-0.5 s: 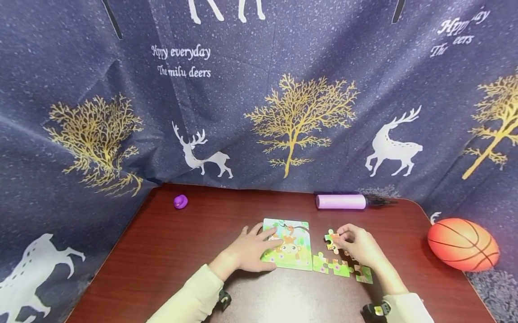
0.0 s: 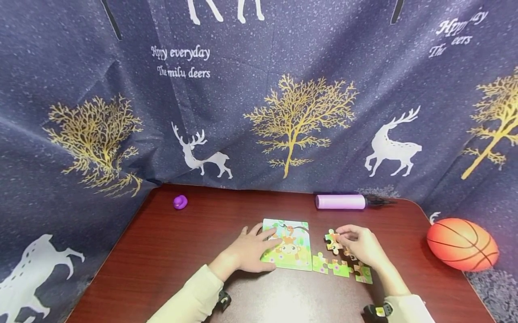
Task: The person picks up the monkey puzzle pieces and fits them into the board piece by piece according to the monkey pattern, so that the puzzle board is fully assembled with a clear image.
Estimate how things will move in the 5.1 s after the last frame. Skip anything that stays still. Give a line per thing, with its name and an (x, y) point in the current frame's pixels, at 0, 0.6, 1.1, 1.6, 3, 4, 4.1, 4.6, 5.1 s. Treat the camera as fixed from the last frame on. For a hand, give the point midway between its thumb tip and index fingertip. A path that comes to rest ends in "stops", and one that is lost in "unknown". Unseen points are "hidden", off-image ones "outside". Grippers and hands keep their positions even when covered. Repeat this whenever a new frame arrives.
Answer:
puzzle piece with orange monkey face: (333, 240) (309, 245) (291, 247) (285, 243) stops
blue-green and orange puzzle edge piece: (350, 254) (350, 254) (350, 254) (350, 254) hidden (354, 251) (353, 251) (354, 249) (358, 246)
right hand: (336, 236) (314, 238) (295, 240) (289, 240) (330, 235) (354, 250) stops

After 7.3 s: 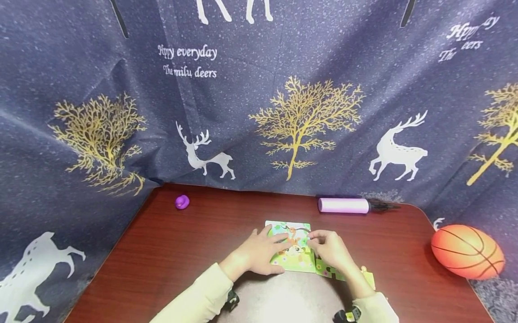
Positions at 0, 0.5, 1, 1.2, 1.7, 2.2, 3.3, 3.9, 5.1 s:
green puzzle corner piece with flower: (323, 267) (323, 267) (323, 267) (323, 267) (323, 267) (323, 265) (326, 265) (326, 265) (278, 256)
left hand: (289, 257) (289, 258) (291, 258) (294, 259) (295, 259) (296, 260) (273, 256) stops
right hand: (307, 242) (305, 242) (308, 244) (307, 245) (321, 254) (322, 269) (325, 264) (329, 264) (284, 254)

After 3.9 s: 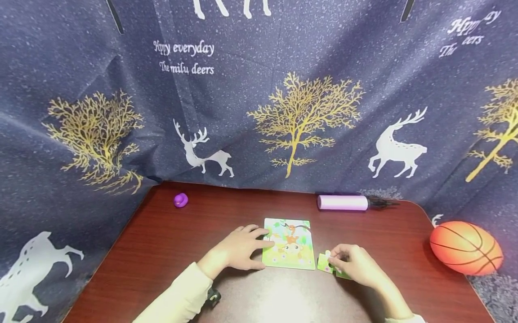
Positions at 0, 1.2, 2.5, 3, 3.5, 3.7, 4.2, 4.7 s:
green puzzle corner piece with flower: (325, 263) (277, 254) (273, 257) stops
left hand: (269, 257) (270, 256) (272, 256) (276, 268) stops
right hand: (329, 261) (283, 252) (300, 244) (341, 264) (341, 269) stops

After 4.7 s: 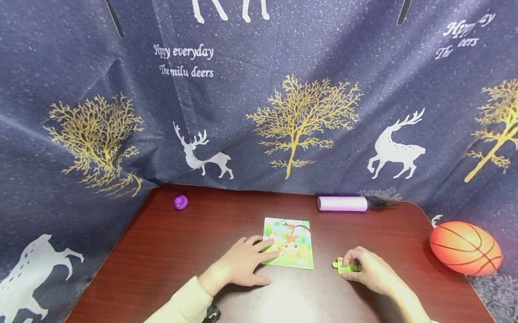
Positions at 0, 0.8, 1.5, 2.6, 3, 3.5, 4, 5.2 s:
green puzzle edge piece with flower: (344, 266) (340, 264) (309, 258) (290, 256) stops
right hand: (344, 273) (343, 265) (314, 255) (293, 252) (291, 253) (290, 252) (290, 256) (290, 258)

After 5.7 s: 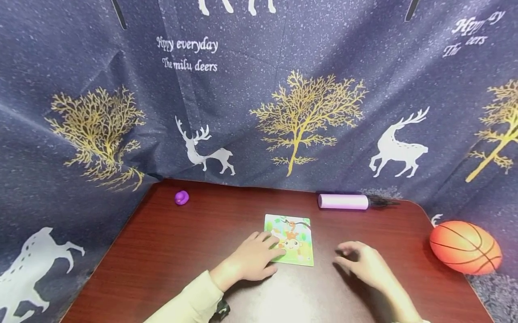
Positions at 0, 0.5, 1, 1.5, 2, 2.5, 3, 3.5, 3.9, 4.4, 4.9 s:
yellow-green and orange puzzle corner piece: (366, 273) (366, 272) (367, 272) (366, 272) (356, 267) (327, 256) (305, 252) stops
left hand: (280, 261) (288, 262) (290, 265) (292, 265) (291, 265) (291, 264) (291, 263) (292, 264) (293, 263) (293, 272) (294, 274)
right hand: (335, 255) (366, 277) (367, 277) (366, 278) (360, 266) (331, 253) (309, 248) stops

